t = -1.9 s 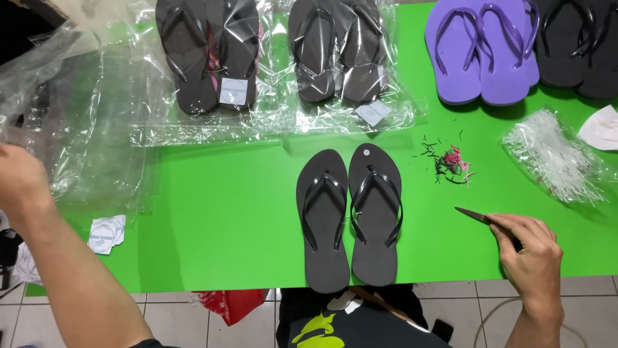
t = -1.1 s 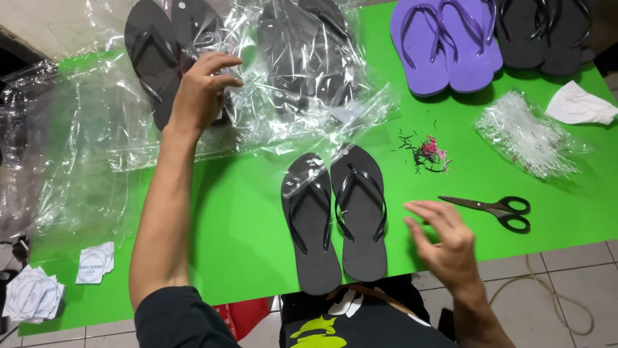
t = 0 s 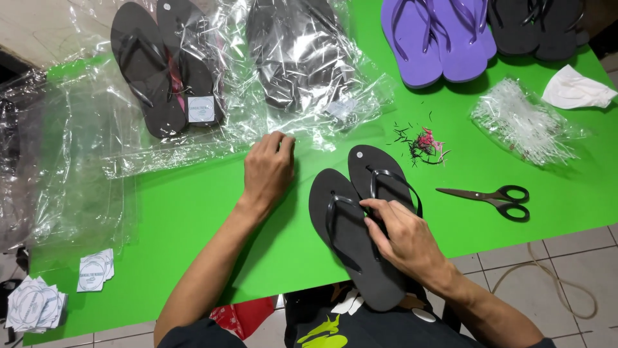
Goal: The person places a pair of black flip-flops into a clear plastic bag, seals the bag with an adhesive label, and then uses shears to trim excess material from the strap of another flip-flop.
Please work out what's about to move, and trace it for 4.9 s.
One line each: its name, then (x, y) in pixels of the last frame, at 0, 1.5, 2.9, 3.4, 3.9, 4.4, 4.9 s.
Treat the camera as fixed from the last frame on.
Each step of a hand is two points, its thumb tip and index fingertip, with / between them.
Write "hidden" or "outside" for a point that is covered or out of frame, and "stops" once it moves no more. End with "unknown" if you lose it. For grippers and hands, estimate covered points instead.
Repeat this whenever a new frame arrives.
black flip-flop (left foot): (351, 237) (331, 200) (290, 169) (279, 140) (269, 142) (261, 146) (282, 166)
black flip-flop with size sticker: (386, 205) (353, 167) (318, 135) (315, 115) (306, 125) (300, 116) (313, 133)
clear plastic bag: (295, 77) (283, 81) (272, 93) (272, 108) (271, 128) (290, 147) (316, 187)
left hand: (284, 146)/(292, 143) (264, 184)/(293, 146) (273, 160)/(254, 140) (289, 197)/(278, 175) (339, 216)/(306, 183) (330, 223)/(325, 198) (292, 305)/(270, 221)
right hand: (369, 221)/(363, 206) (341, 178)/(328, 167) (301, 142)/(293, 132) (296, 113)/(287, 97) (291, 117)/(281, 96) (266, 115)/(255, 100) (288, 141)/(280, 119)

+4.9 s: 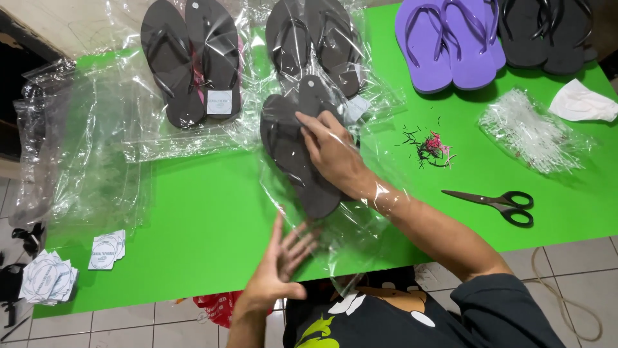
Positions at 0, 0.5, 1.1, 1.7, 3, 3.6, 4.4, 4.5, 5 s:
black flip-flop (left foot): (295, 159) (298, 170) (301, 176) (301, 176) (299, 167) (294, 164) stops
black flip-flop with size sticker: (328, 128) (337, 150) (342, 166) (342, 166) (344, 164) (341, 161) stops
clear plastic bag: (328, 179) (328, 189) (332, 194) (328, 195) (330, 192) stops
left hand: (303, 283)/(282, 208) (239, 138)/(243, 142) (250, 129)/(250, 124) (252, 125)/(253, 122) (324, 234)/(329, 219) (326, 230)/(316, 223) (322, 231)/(327, 215) (322, 228)/(324, 214) (321, 225)/(314, 214)
right hand: (305, 132)/(299, 112) (324, 217)/(325, 175) (346, 248)/(353, 198) (392, 227)/(386, 229) (342, 234)/(341, 216) (342, 229)/(346, 211) (356, 188)/(364, 167) (357, 194)/(366, 169) (359, 200)/(365, 173)

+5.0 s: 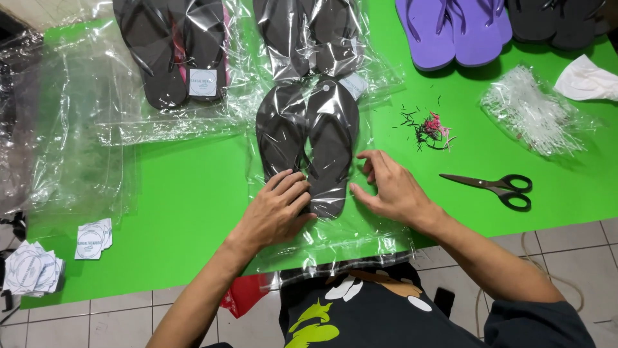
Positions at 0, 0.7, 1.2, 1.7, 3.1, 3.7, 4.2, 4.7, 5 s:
black flip-flop (left foot): (282, 145) (277, 140) (286, 148) (286, 151) (287, 159) stops
white square label: (90, 242) (90, 242) (90, 242) (90, 242) (90, 242) (112, 241) (101, 245) (174, 221) (317, 221)
left hand: (314, 214)/(306, 202) (313, 207)/(313, 167) (314, 205)/(312, 176) (312, 225)/(312, 182) (122, 246)/(92, 237) (136, 257)/(130, 241) (105, 259)/(103, 258) (170, 235)/(165, 235) (292, 214)/(302, 220)
right hand: (353, 187)/(359, 159) (344, 199)/(348, 155) (357, 197)/(355, 161) (353, 222)/(340, 205) (396, 203)/(399, 182) (399, 202)/(401, 186) (397, 202)/(399, 188) (392, 202)/(395, 188) (355, 211)/(352, 196)

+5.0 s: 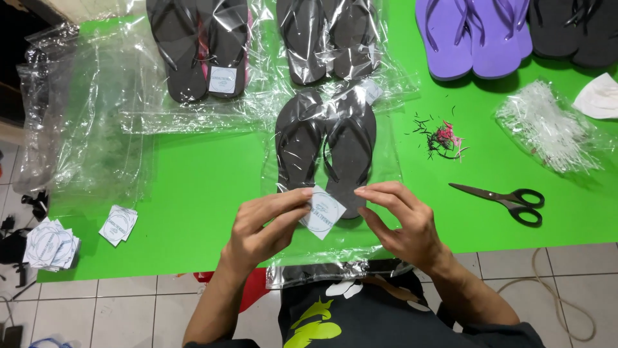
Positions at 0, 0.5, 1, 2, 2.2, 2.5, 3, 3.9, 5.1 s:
white square label: (323, 212) (353, 230) (378, 243) (346, 197) stops
left hand: (299, 206)/(308, 212) (339, 212)/(352, 209) (329, 242)/(323, 232) (338, 222)/(336, 219) (334, 243)/(334, 236) (295, 305)/(304, 235) (275, 248)/(277, 245) (304, 257)/(304, 237) (262, 198)/(254, 184)
right hand: (361, 209)/(359, 194) (367, 217)/(361, 223) (396, 247)/(397, 244) (343, 236)/(348, 203) (349, 260)/(349, 235) (399, 285)/(397, 231) (412, 243)/(411, 235) (393, 246)/(382, 227) (403, 187)/(404, 170)

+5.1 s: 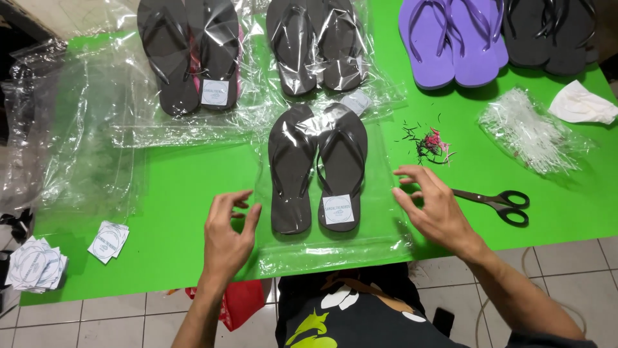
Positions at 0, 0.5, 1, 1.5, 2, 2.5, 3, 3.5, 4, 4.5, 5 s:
black flip-flop (left foot): (292, 170) (296, 173) (286, 76) (289, 32) stops
black flip-flop with size sticker: (341, 166) (345, 170) (342, 70) (335, 27) stops
clear plastic bag: (326, 184) (331, 189) (324, 95) (318, 46) stops
white square label: (338, 210) (341, 214) (336, 121) (329, 68) stops
black flip-flop (left foot): (526, 27) (526, 27) (526, 27) (526, 27) (526, 27) (524, 14) outside (383, 129) (312, 184) (285, 172) (269, 172)
black flip-flop (right foot): (571, 32) (571, 32) (571, 32) (571, 32) (571, 32) (579, 4) outside (434, 84) (355, 158) (411, 157) (347, 171)
left hand: (259, 209)/(250, 195) (270, 183)/(264, 153) (255, 82)/(250, 51) (302, 60)/(285, 14) (325, 78)/(311, 37) (320, 144)/(311, 107) (317, 142)/(308, 107) (301, 151)/(303, 122) (288, 143)/(297, 141) (259, 126)/(267, 128) (240, 128)/(249, 115)
right hand: (397, 193)/(396, 177) (392, 162)/(381, 147) (392, 58)/(382, 39) (362, 17)/outside (425, 10)/outside (549, 20)/outside (582, 1)/outside (432, 129)/(423, 104) (349, 194)/(343, 170) (444, 162)/(442, 137) (355, 212)/(345, 187)

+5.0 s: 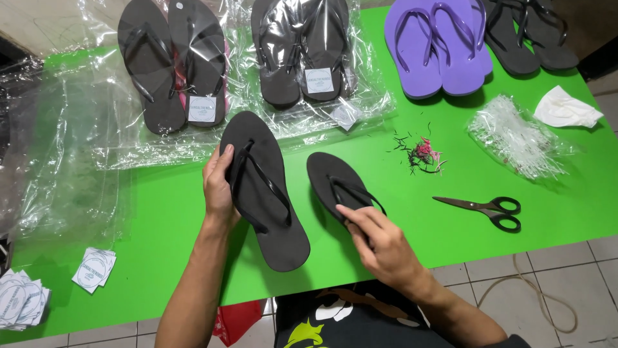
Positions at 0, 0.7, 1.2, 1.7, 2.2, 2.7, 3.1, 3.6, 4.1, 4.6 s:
black flip-flop (left foot): (263, 190) (337, 214) (358, 215) (409, 196) (543, 98) (410, 97) (389, 90) (385, 117) (399, 150) (400, 154)
black flip-flop (right foot): (346, 196) (391, 232) stops
left hand: (231, 147)/(240, 133) (327, 147)/(334, 157) (355, 148)/(359, 161) (419, 160)/(441, 108) (411, 183)/(423, 151) (389, 129)/(388, 125) (368, 121)/(370, 115) (375, 128)/(376, 134) (385, 148)/(388, 136) (382, 156)/(378, 137)
right hand: (353, 229)/(342, 205) (385, 195)/(348, 197) (444, 150)/(410, 139) (452, 116)/(425, 126) outside (425, 167)/(427, 137) (435, 180)/(443, 138) (406, 187)/(411, 165) (432, 173)/(420, 132) (445, 150)/(456, 105)

